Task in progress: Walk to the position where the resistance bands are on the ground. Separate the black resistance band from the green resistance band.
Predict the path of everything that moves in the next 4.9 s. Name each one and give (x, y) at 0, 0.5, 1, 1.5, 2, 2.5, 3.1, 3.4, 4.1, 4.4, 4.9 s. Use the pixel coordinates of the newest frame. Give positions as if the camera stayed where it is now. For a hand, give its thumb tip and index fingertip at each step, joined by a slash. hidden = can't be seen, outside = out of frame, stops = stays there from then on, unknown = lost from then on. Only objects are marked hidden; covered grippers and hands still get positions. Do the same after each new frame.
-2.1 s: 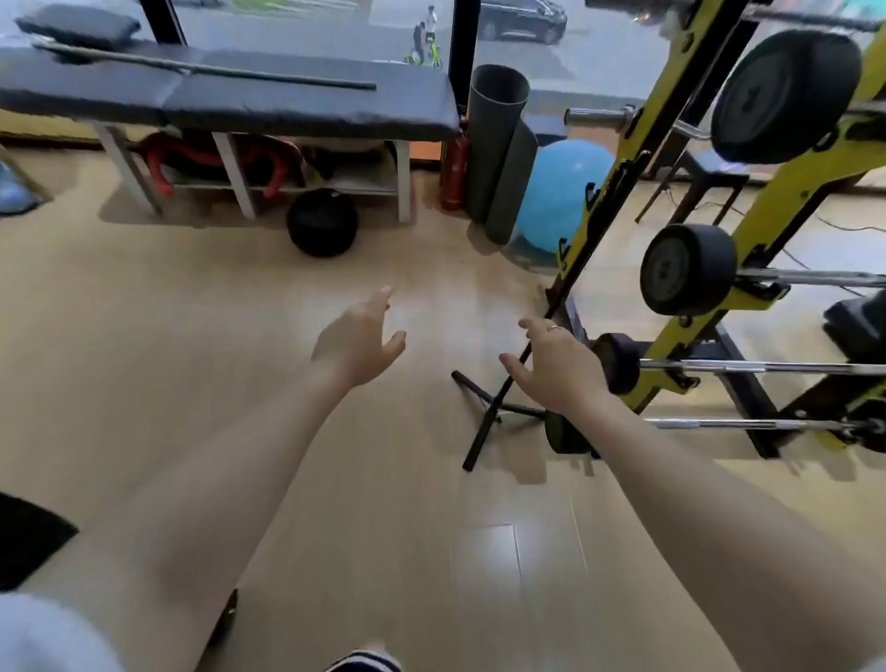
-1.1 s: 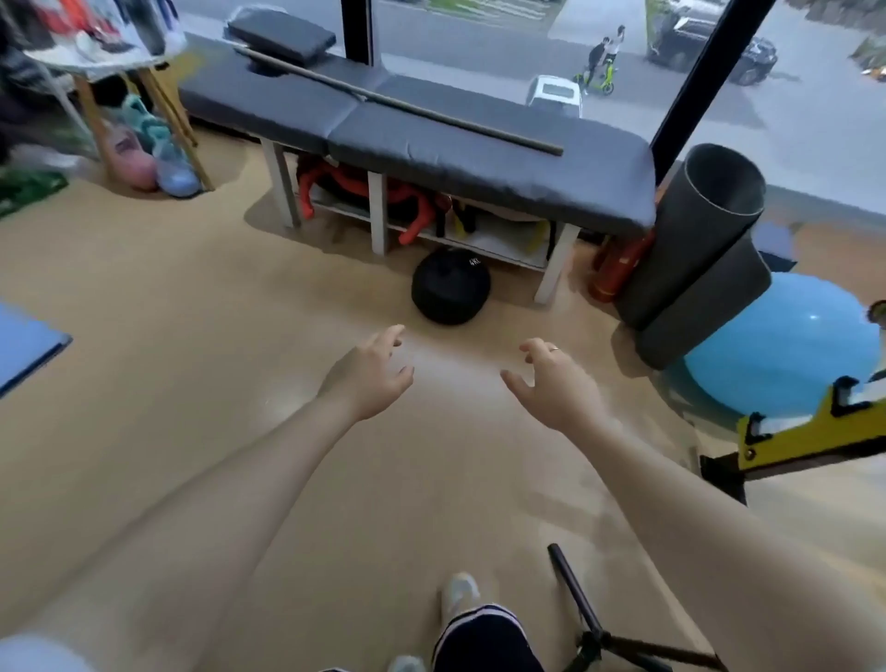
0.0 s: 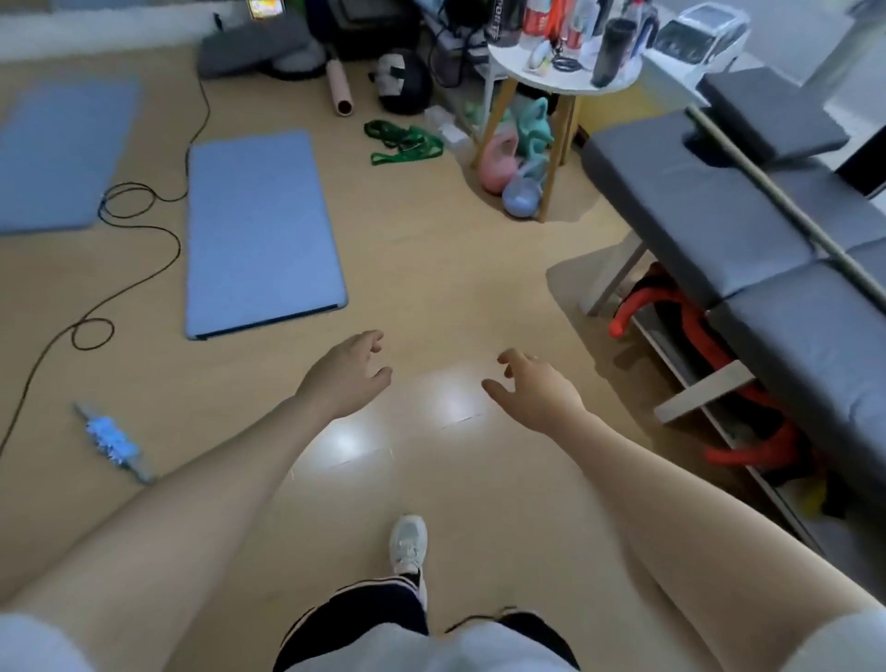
left hand: (389, 365)/(381, 329) (431, 163)/(428, 145) (360, 63)/(350, 54) (328, 13)/(321, 8) outside outside outside (377, 11)/(382, 16) (389, 125)/(387, 127) (395, 103)/(396, 102) (394, 96)/(399, 95)
right hand: (485, 377)/(501, 354) (504, 185)/(521, 184) (418, 71)/(426, 75) (386, 9)/(394, 14) outside outside outside (391, 26)/(395, 35) (394, 124)/(398, 126) (395, 110)/(398, 113) (396, 109)/(394, 104)

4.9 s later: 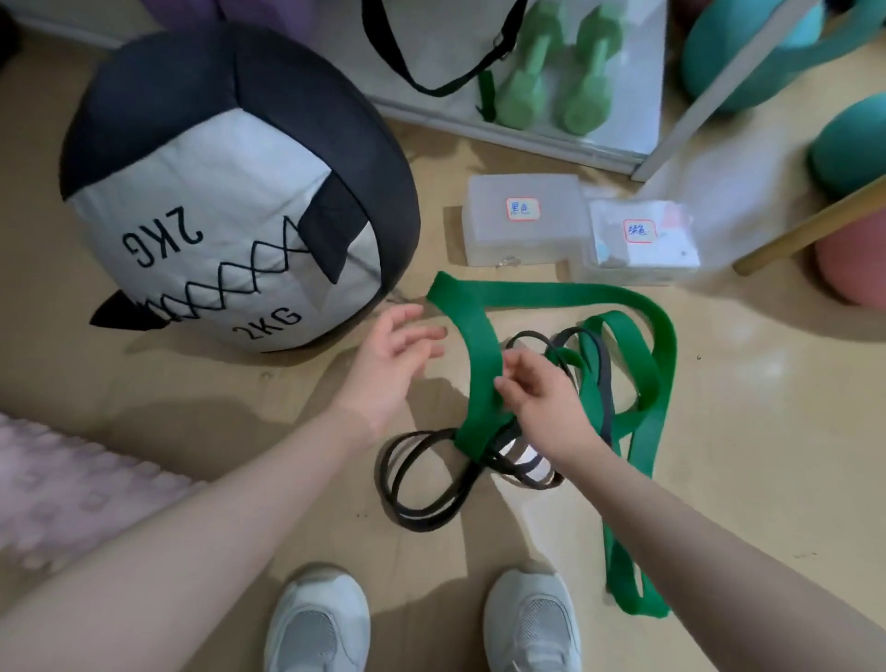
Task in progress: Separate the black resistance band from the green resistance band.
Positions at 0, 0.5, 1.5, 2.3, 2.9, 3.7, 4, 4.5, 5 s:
green resistance band: (616, 381) (611, 403) (604, 400) (598, 395) (585, 385) (591, 401) (591, 405) (575, 382) (591, 380)
black resistance band: (491, 454) (548, 450) (528, 435) (519, 415) (531, 402) (532, 431) (537, 423) (545, 397) (536, 423)
left hand: (430, 339)/(430, 312) (505, 445)/(505, 430) (498, 452)/(520, 420) (437, 437)/(424, 437) (388, 444)/(371, 434) (391, 445)/(364, 373) (435, 492)/(411, 471) (419, 440)/(417, 437) (459, 448)/(457, 422)
right hand: (497, 380)/(486, 375) (644, 407)/(642, 401) (631, 414)/(643, 404) (479, 484)/(457, 477) (476, 436)/(468, 427) (511, 497)/(519, 468) (461, 442)/(466, 421) (588, 339)/(594, 331) (564, 431)/(608, 408)

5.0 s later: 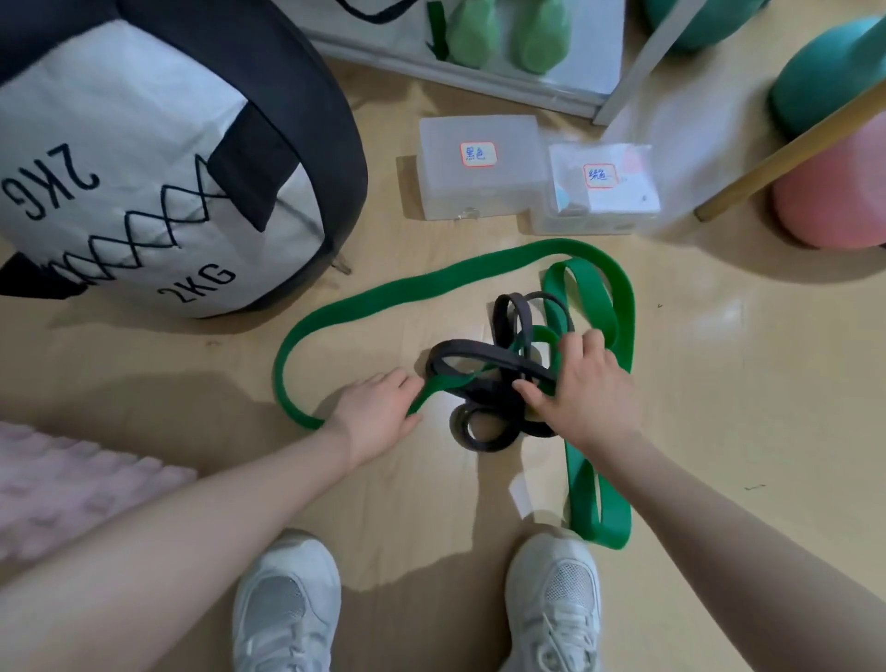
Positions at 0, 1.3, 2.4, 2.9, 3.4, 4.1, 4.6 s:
green resistance band: (554, 333) (531, 358) (548, 369) (517, 388) (518, 401) (495, 391) (522, 389)
black resistance band: (498, 377) (533, 367) (498, 433) (494, 437) (495, 437) (479, 420) (495, 422)
left hand: (420, 407)/(418, 381) (373, 327)/(371, 322) (473, 338)/(465, 331) (403, 350)/(400, 349) (502, 385)/(501, 363) (435, 320)/(433, 302) (502, 323)/(500, 306)
right hand: (523, 382)/(567, 357) (573, 322)/(588, 309) (476, 319)/(491, 328) (497, 356)/(485, 349) (550, 370)/(565, 368) (498, 340)/(485, 334) (546, 404)/(534, 384)

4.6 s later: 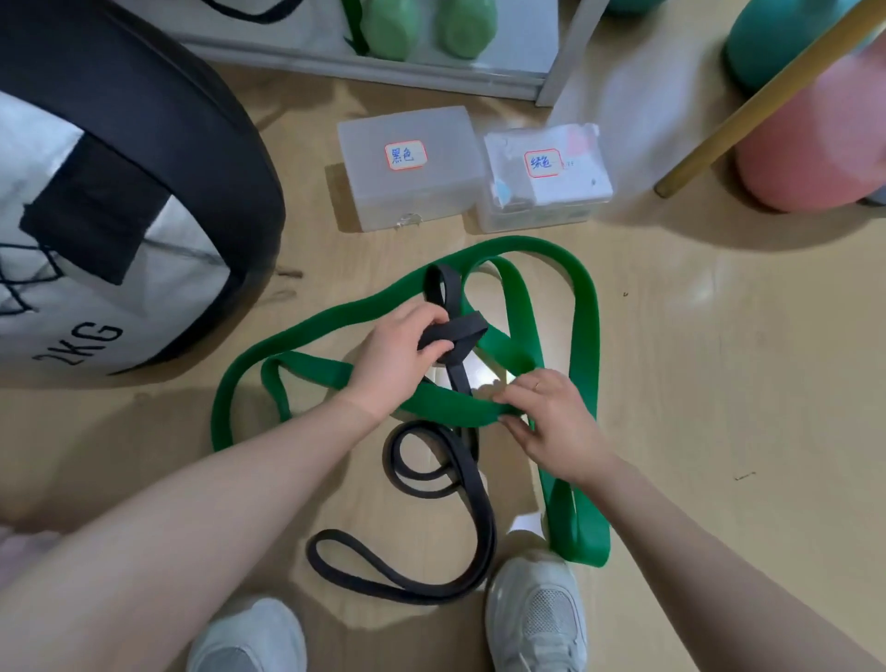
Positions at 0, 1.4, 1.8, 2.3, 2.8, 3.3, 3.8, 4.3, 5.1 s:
green resistance band: (478, 409) (454, 271) (470, 276) (496, 266) (505, 264) (680, 290) (755, 347) (772, 334) (772, 334)
black resistance band: (457, 443) (419, 478) (423, 491) (423, 491) (423, 491) (423, 491) (423, 491) (449, 445) (428, 429)
left hand: (447, 339)/(444, 321) (384, 302)/(385, 259) (396, 317)/(395, 277) (408, 303)/(391, 279) (448, 302)/(431, 273) (821, 302)/(814, 261) (804, 361)/(800, 328) (489, 418)/(470, 382) (455, 483)/(437, 474)
right hand: (505, 422)/(490, 402) (453, 440)/(431, 423) (473, 391)/(480, 367) (535, 357)/(592, 357) (562, 374)/(556, 359) (853, 320)/(840, 296) outside (567, 396)/(541, 394) (496, 428)/(501, 425)

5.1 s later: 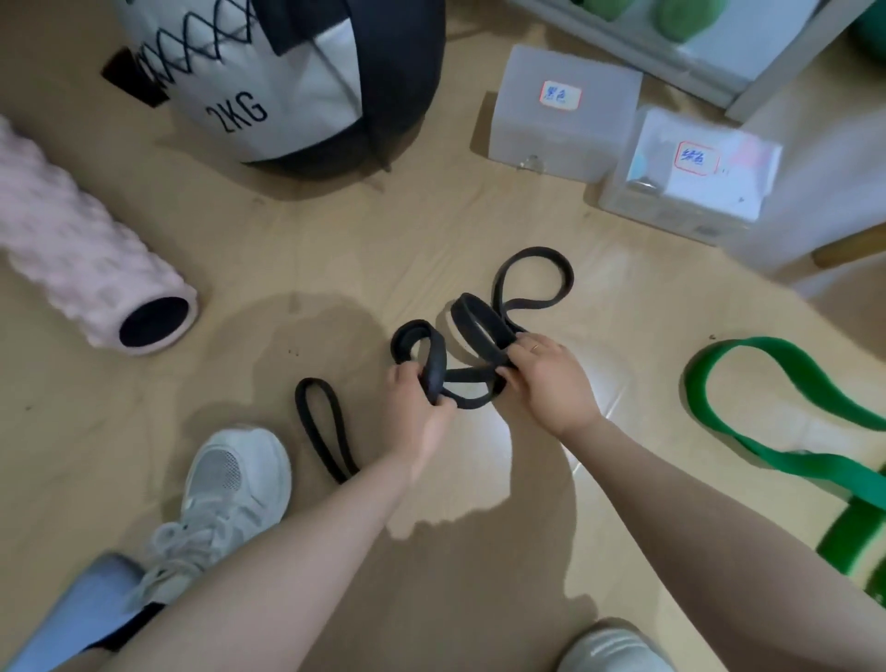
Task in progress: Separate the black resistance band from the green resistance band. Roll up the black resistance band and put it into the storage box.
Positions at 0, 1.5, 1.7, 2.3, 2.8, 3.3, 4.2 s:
black resistance band: (450, 360) (510, 283) (511, 292) (536, 309) (540, 303) (534, 304) (527, 290)
left hand: (441, 394)/(432, 379) (489, 337)/(496, 320) (506, 331)/(507, 311) (594, 363)/(624, 338) (682, 354)/(709, 347) (675, 342)/(690, 332) (677, 351)/(687, 322)
right hand: (504, 374)/(511, 374) (670, 339)/(676, 337) (707, 424)/(722, 404) (765, 461)/(778, 423) (774, 398)/(779, 355) (793, 412)/(770, 364) (745, 428)/(744, 393)

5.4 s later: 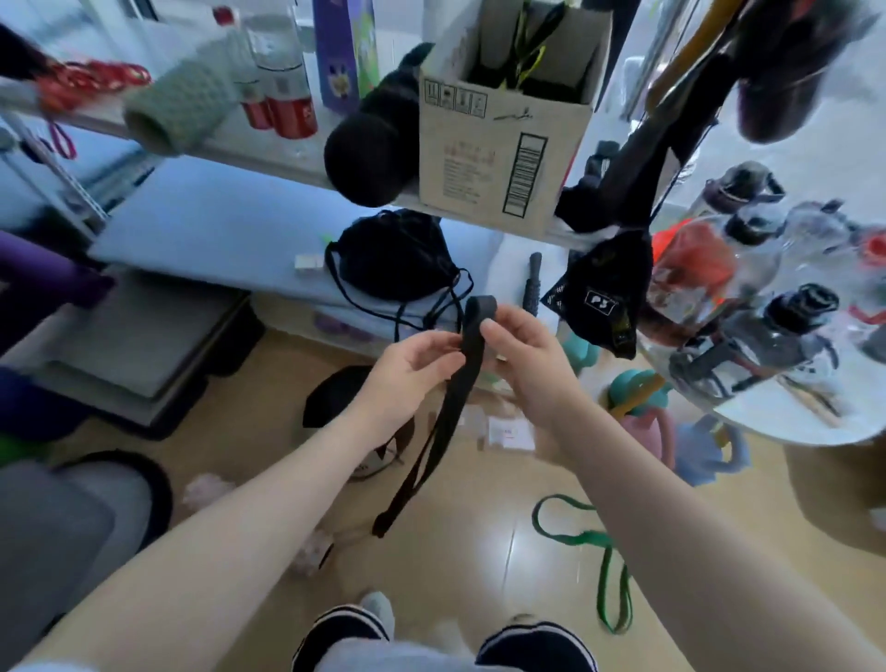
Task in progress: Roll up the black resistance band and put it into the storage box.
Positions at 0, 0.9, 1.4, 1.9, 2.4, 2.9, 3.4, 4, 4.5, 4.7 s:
black resistance band: (450, 395) (560, 438) (590, 495) (561, 465) (574, 429) (592, 485) (589, 485) (568, 464) (515, 428) (503, 424)
left hand: (461, 356)/(475, 341) (555, 407)/(557, 399) (582, 463)/(594, 462) (560, 447)/(553, 433) (569, 385)/(561, 379) (580, 472)/(597, 459) (581, 435)/(582, 421) (560, 415)/(548, 395) (508, 419)/(523, 405) (493, 407)/(497, 379)
right hand: (480, 323)/(466, 319) (565, 500)/(560, 477) (587, 424)/(577, 438) (582, 427)/(564, 416) (583, 480)/(569, 458) (594, 433)/(582, 426) (593, 454)/(586, 450) (561, 472)/(553, 449) (525, 388)/(524, 377) (510, 390)/(512, 375)

